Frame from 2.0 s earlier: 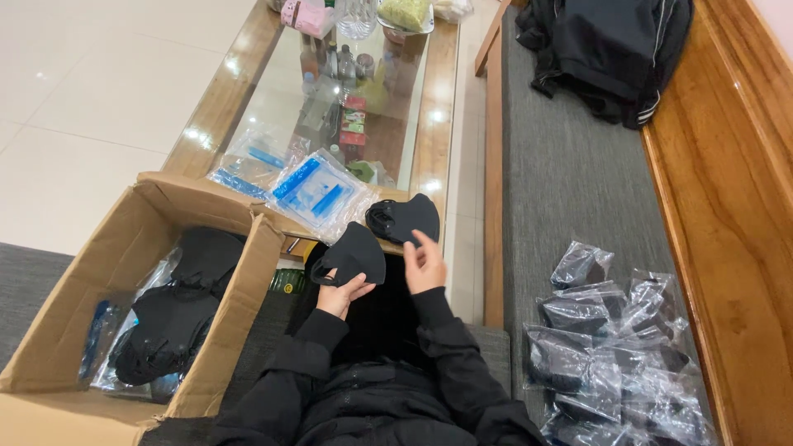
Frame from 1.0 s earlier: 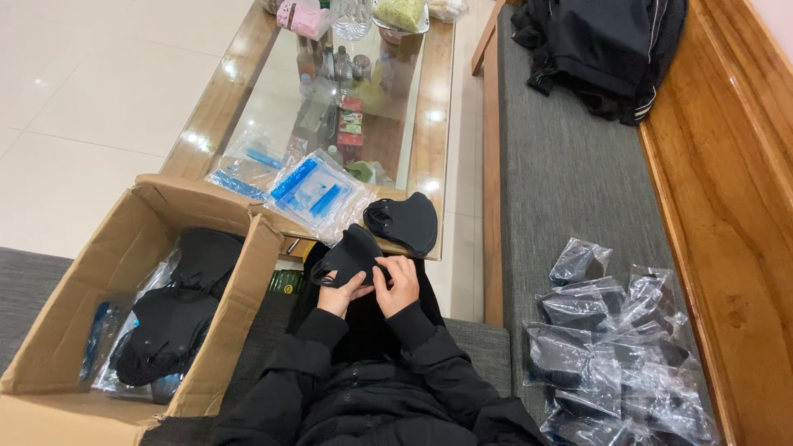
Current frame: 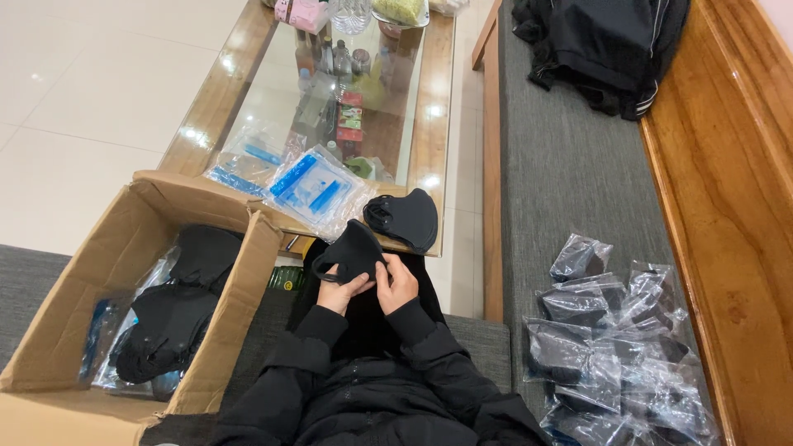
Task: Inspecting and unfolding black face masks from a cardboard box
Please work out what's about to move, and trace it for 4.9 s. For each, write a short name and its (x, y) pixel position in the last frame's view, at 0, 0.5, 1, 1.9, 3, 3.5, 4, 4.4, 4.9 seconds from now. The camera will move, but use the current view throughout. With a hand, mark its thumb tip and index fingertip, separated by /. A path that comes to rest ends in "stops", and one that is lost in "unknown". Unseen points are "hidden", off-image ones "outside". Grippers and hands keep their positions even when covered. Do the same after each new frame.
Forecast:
black face mask: (352, 251) (384, 221) (404, 215) (406, 214) (406, 214) (406, 214) (406, 214) (406, 214) hidden
black face mask: hidden (347, 254) (347, 252) (348, 251) (342, 250) (343, 250) (343, 252) (363, 230) (404, 216)
left hand: (372, 271)/(361, 265) (362, 271)/(352, 259) (360, 269)/(345, 253) (361, 270)/(351, 256) (364, 268)/(355, 259) (366, 267)/(357, 259) (365, 268)/(355, 258) (357, 270)/(333, 268) (354, 270)/(330, 269)
right hand: (380, 263)/(378, 257) (401, 234)/(404, 228) (422, 230)/(435, 221) (416, 232)/(422, 217) (368, 265)/(369, 256) (370, 264)/(369, 259) (374, 261)/(373, 254) (390, 241)/(392, 233) (424, 232)/(430, 227)

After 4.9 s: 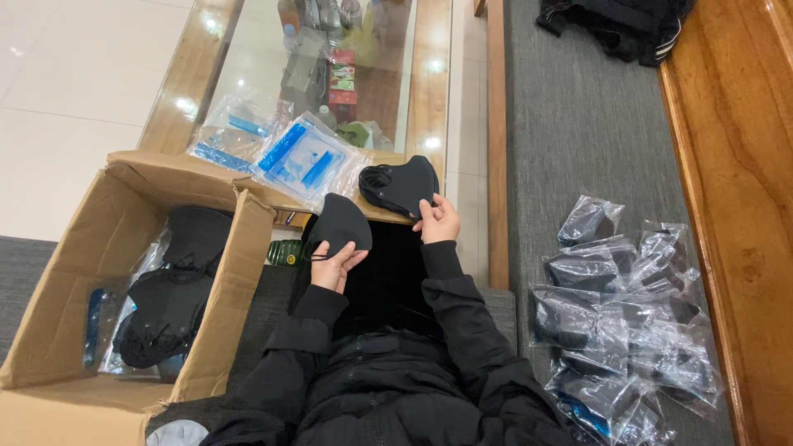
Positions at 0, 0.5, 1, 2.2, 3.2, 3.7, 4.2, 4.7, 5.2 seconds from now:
black face mask: (339, 225) (339, 224) (343, 224) (348, 227) (352, 221) (407, 182) (404, 185) hidden hidden
left hand: (351, 244)/(328, 243) (350, 244)/(327, 241) (352, 243)/(328, 240) (366, 244)/(343, 239) (363, 244)/(354, 231) (362, 246)/(358, 229) (359, 246)/(358, 229) (358, 246)/(358, 229) (367, 228)/(365, 209)
right hand: (423, 202)/(429, 196) (426, 202)/(438, 187) (423, 202)/(431, 189) (374, 240)/(375, 238) (373, 219)/(373, 213) (423, 192)/(431, 191) (420, 195)/(442, 181) (417, 194)/(439, 185) (414, 205)/(432, 194)

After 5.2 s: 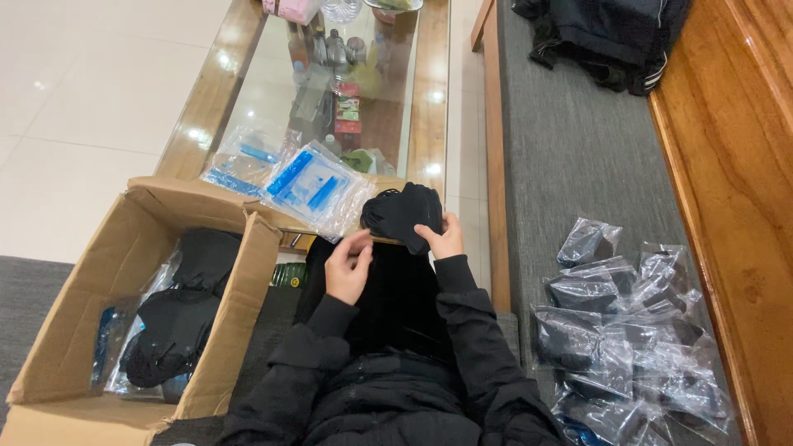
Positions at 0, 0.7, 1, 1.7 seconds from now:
left hand: (369, 248)/(367, 230) (394, 232)/(391, 189) (392, 235)/(398, 201) (386, 234)/(395, 200)
right hand: (415, 227)/(432, 216) (403, 236)/(414, 215) (405, 235)/(411, 217) (402, 235)/(408, 210)

